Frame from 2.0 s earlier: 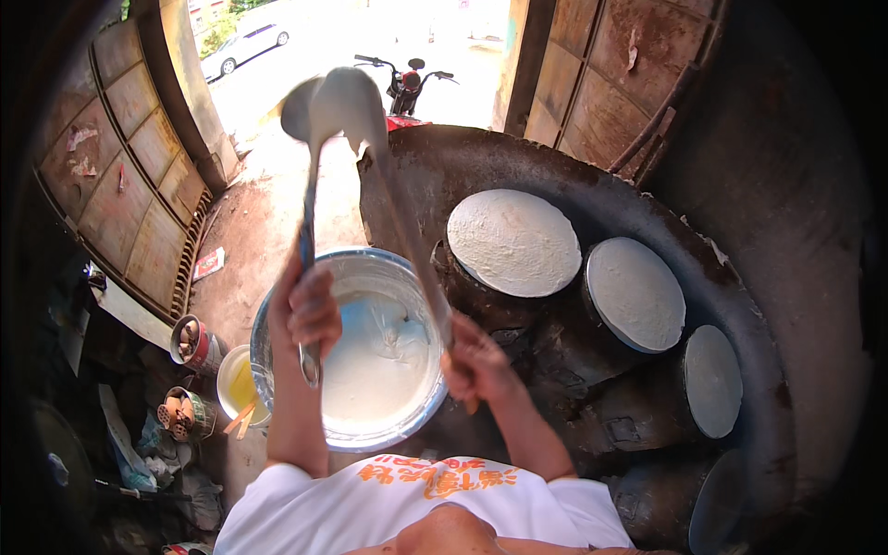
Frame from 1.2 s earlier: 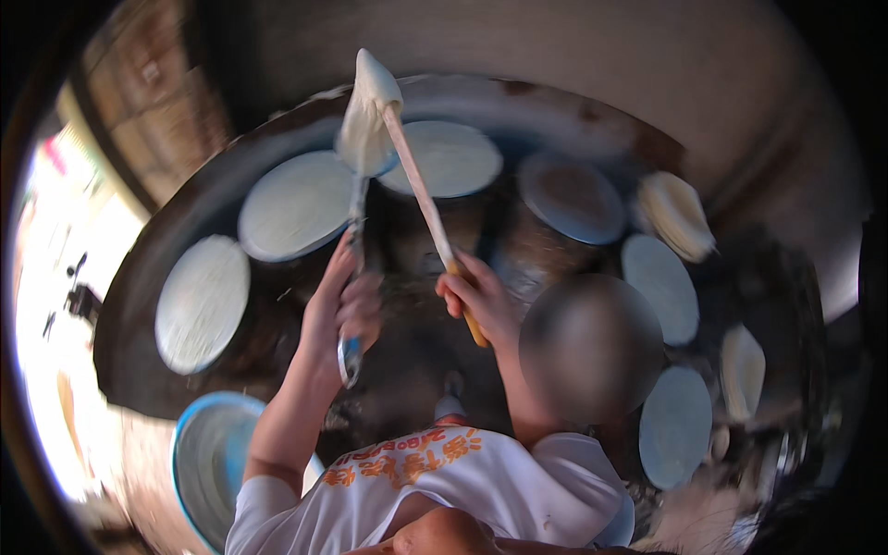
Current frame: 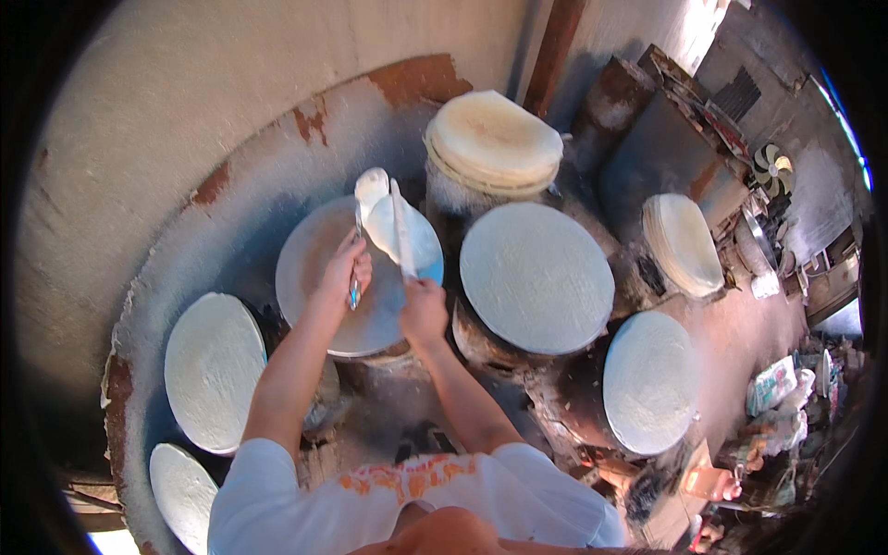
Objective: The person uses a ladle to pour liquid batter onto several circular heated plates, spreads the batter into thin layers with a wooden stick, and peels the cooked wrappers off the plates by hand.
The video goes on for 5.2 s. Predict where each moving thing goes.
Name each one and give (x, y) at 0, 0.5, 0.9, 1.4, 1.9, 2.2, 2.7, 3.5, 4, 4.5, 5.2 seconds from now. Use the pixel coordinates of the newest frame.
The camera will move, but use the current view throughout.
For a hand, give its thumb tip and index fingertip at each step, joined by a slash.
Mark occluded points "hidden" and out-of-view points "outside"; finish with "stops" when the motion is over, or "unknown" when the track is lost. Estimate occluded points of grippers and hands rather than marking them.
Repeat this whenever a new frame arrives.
metal ladle: (359, 229) (321, 250) (288, 276) (284, 294) (291, 300) (278, 334) (274, 337) (336, 371) (256, 381) (236, 427) (288, 371)
flat wooden spreading stick: (404, 243) (413, 261) (377, 251) (348, 239) (338, 245) (340, 250) (329, 270) (398, 278) (301, 358) (382, 335) (368, 376)
left hand: (360, 237)/(359, 222) (322, 263)/(322, 250) (284, 289)/(284, 303) (280, 317)/(290, 331) (302, 330)/(293, 311) (306, 353)/(283, 340) (306, 368)/(278, 360) (368, 391)/(339, 377) (267, 408)/(252, 376) (265, 468)/(238, 425) (325, 415)/(300, 370)
right hand: (419, 305)/(416, 286) (424, 321)/(418, 303) (407, 306)/(399, 290) (394, 273)/(381, 262) (396, 258)/(381, 254) (397, 250)/(384, 249) (393, 259)/(382, 259) (451, 275)/(434, 274) (318, 371)/(319, 361) (366, 366)/(371, 357) (425, 382)/(420, 383)

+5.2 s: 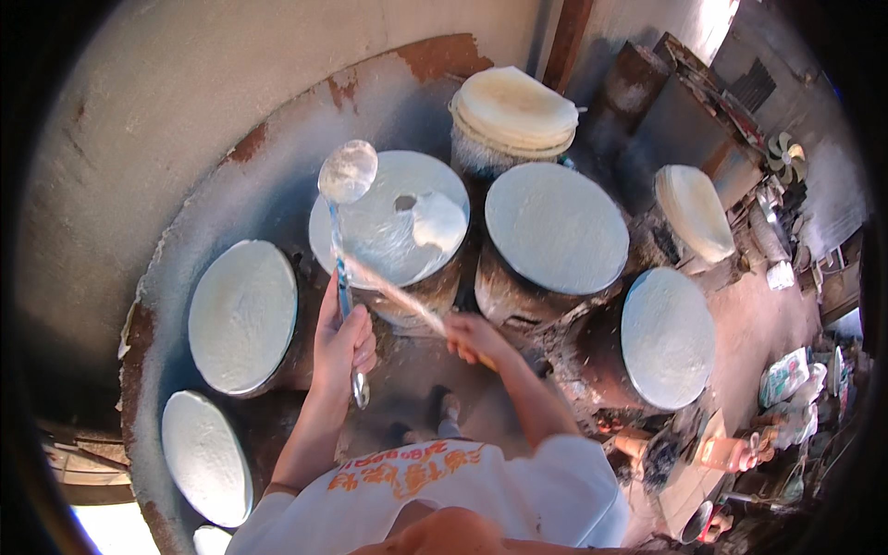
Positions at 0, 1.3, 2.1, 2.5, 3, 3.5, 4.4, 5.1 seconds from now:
metal ladle: (340, 264) (393, 188) (357, 250) outside outside outside outside outside
flat wooden spreading stick: (409, 305) (436, 222) (439, 285) (453, 340) (435, 323) (301, 537) (277, 542) (182, 529)
thin round wrapper: (212, 541) (212, 541) (212, 541) (212, 541) (212, 541) (212, 541) (212, 541) outside
left hand: (371, 308)/(350, 267) (397, 197)/(392, 191) (346, 278)/(352, 305) outside outside outside outside outside
right hand: (464, 315)/(459, 317) (484, 269)/(484, 256) (461, 297)/(453, 281) (503, 331)/(499, 330) (452, 314)/(454, 309) (307, 507)/(306, 502) (271, 529)/(271, 524) (216, 529)/(216, 520)

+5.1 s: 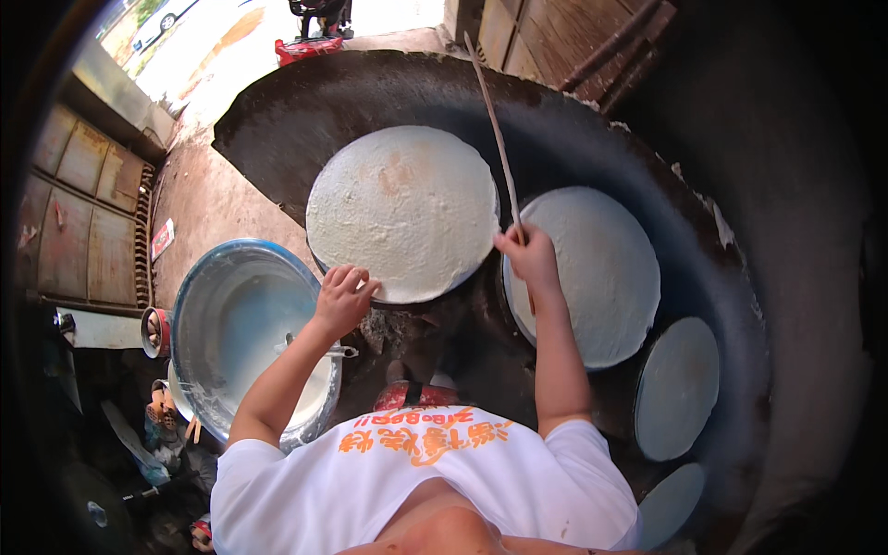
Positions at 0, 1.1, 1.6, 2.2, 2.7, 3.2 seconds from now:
flat wooden spreading stick: (502, 160) (580, 189) (704, 302) (711, 292) (709, 347) (718, 321)
thin round wrapper: (402, 212) (429, 186) (612, 277) (597, 276) (628, 266) (616, 256)
thin round wrapper: (588, 276) (588, 276) hidden hidden (603, 287) (598, 288)
left hand: (367, 295)/(376, 283) (374, 244)/(377, 243) (548, 343)/(557, 341) (555, 340)/(559, 335) (607, 285)/(611, 281) (600, 287)/(609, 283)
right hand: (497, 238)/(510, 248) (557, 218)/(535, 232) (656, 322)/(665, 332) (661, 333)/(665, 342) (666, 379)/(670, 389) (677, 371)/(683, 379)

